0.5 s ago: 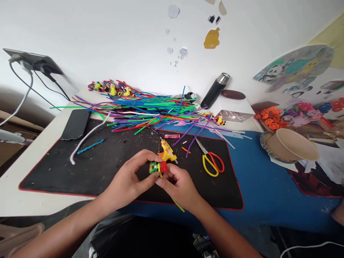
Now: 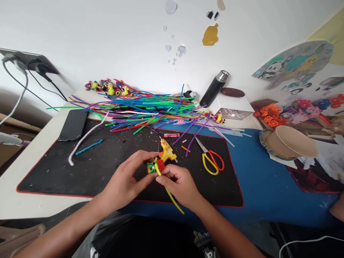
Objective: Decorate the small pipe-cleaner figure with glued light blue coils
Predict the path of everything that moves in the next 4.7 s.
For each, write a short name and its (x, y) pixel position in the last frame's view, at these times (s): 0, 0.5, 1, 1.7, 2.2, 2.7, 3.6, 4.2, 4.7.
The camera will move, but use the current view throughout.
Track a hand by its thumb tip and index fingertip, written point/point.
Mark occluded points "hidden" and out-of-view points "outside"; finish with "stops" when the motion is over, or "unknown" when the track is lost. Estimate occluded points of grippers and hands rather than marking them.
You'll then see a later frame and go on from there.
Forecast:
yellow pipe cleaner: (169, 193) (174, 192) (175, 194) (176, 194) (176, 192) (169, 195) (172, 194) (169, 194) (160, 195)
left hand: (155, 172)/(159, 156) (153, 171)/(160, 154) (156, 172)/(158, 165) (158, 172)/(159, 166) (156, 169)/(159, 155) (155, 171)/(163, 157) (157, 170)/(162, 165) stops
right hand: (155, 178)/(159, 182) (162, 170)/(162, 177) (169, 164)/(170, 172) (170, 163)/(172, 171) (166, 169)/(168, 174) (157, 179)/(162, 184) (161, 173)/(162, 179) (160, 175)/(161, 164) (158, 177)/(158, 166)

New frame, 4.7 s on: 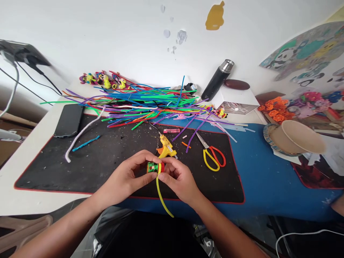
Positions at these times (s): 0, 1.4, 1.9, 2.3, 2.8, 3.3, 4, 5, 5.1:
small green pipe-cleaner figure with red hat: (155, 168) (156, 168) (156, 167) (156, 166) (157, 166) (156, 166) (156, 164) (154, 159) (154, 159)
yellow pipe cleaner: (159, 193) (161, 192) (162, 192) (163, 192) (163, 191) (164, 190) (165, 188) (166, 185) (167, 185)
left hand: (158, 171)/(162, 163) (158, 172)/(164, 168) (157, 171)/(162, 167) (158, 170)/(163, 165) (158, 170)/(162, 166) (158, 169)/(162, 164) (157, 168)/(161, 163) (157, 163)/(160, 158) (158, 163)/(159, 158)
right hand: (156, 175)/(157, 163) (157, 175)/(156, 165) (156, 178)/(156, 165) (155, 177)/(156, 167) (153, 177)/(158, 172) (154, 175)/(157, 174) (157, 173)/(159, 177) stops

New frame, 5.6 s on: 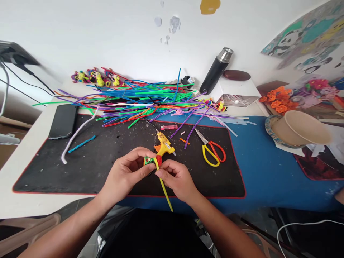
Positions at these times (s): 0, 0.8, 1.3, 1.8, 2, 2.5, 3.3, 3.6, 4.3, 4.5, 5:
small green pipe-cleaner figure with red hat: (152, 161) (153, 159) (152, 157) (153, 157) (153, 157) (152, 156) (154, 158) (156, 159) (154, 162) (152, 161) (148, 151)
yellow pipe cleaner: (163, 186) (159, 187) (161, 184) (161, 183) (161, 183) (164, 183) (165, 184) (164, 186) (162, 184) (160, 182) (157, 174)
left hand: (156, 164)/(157, 158) (157, 162)/(157, 155) (157, 162)/(156, 150) (157, 162)/(154, 152) (157, 163)/(154, 152) (157, 161)/(154, 151) (159, 162)/(156, 152) (160, 163)/(158, 153) (156, 164)/(155, 155) (153, 162)/(153, 154) (145, 150)/(149, 145)
right hand: (155, 171)/(159, 176) (152, 173)/(157, 177) (155, 172)/(159, 176) (156, 171)/(159, 176) (156, 171)/(159, 176) (158, 170)/(161, 175) (159, 170)/(162, 175) (158, 170)/(161, 176) (152, 168)/(158, 169) (151, 165)/(159, 164) (148, 156)/(154, 147)

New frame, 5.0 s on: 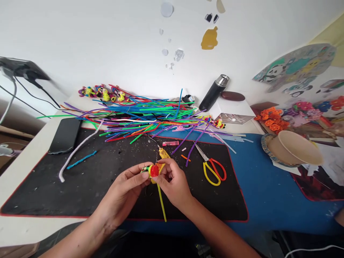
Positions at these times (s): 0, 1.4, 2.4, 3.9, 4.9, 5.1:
small green pipe-cleaner figure with red hat: (152, 171) (156, 168) (167, 170) (160, 172) (157, 169) (156, 170)
yellow pipe cleaner: (160, 195) (167, 188) (168, 193) (166, 197) (166, 195) (168, 196)
left hand: (150, 172)/(153, 164) (153, 172)/(160, 155) (168, 179)/(174, 161) (162, 179)/(160, 168) (160, 172)/(160, 163) (158, 172)/(159, 164)
right hand: (151, 176)/(157, 165) (160, 168)/(157, 172) (165, 169)/(162, 169) (162, 172)/(161, 173) (161, 171)/(161, 174) (159, 173)/(160, 178)

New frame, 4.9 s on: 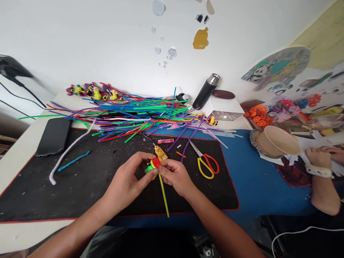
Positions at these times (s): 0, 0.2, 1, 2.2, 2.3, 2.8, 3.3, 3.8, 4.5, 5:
small green pipe-cleaner figure with red hat: (153, 166) (152, 166) (149, 166) (147, 167) (147, 167) (149, 166) (146, 173) (144, 164) (148, 164) (149, 165)
yellow pipe cleaner: (163, 189) (165, 190) (168, 194) (156, 169) (156, 168) (174, 203) (162, 183) (152, 166) (177, 157) (180, 159)
left hand: (157, 168)/(156, 160) (154, 168)/(156, 160) (154, 168)/(154, 164) (154, 169)/(152, 170) (155, 168)/(152, 170) (156, 168)/(155, 169) (154, 173)/(153, 176) (153, 162)/(153, 163) (153, 166)/(153, 162) (157, 167)/(156, 164)
right hand: (157, 167)/(157, 171) (155, 169)/(157, 174) (152, 172)/(154, 176) (154, 172)/(155, 172) (155, 171)/(155, 171) (154, 171)/(153, 171) (152, 176)/(151, 176) (149, 173)/(151, 166) (157, 160)/(158, 169) (153, 167)/(155, 168)

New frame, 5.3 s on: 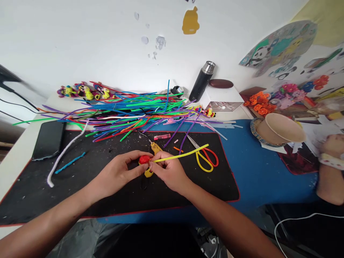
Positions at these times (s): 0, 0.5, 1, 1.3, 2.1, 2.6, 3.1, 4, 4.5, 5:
small green pipe-cleaner figure with red hat: (144, 161) (145, 160) (142, 155) (140, 147) (143, 145) (146, 148) (148, 145) (167, 120) (164, 120) (163, 120)
yellow pipe cleaner: (178, 156) (182, 165) (161, 195) (176, 151) (174, 141) (182, 143) (181, 145) (181, 115) (176, 114) (175, 115)
left hand: (151, 165)/(154, 158) (150, 168)/(154, 158) (145, 158)/(149, 157) (146, 151)/(150, 146) (143, 150)/(151, 134) (152, 153)/(153, 143) (153, 148)/(155, 143) (166, 124)/(168, 112) stops
right hand: (145, 163)/(153, 166) (151, 161)/(153, 166) (148, 158)/(148, 161) (147, 148)/(147, 151) (150, 139)/(151, 146) (151, 144)/(156, 151) (151, 145)/(153, 147) (169, 115)/(169, 127) (168, 118)/(169, 129) (168, 118)/(170, 131)

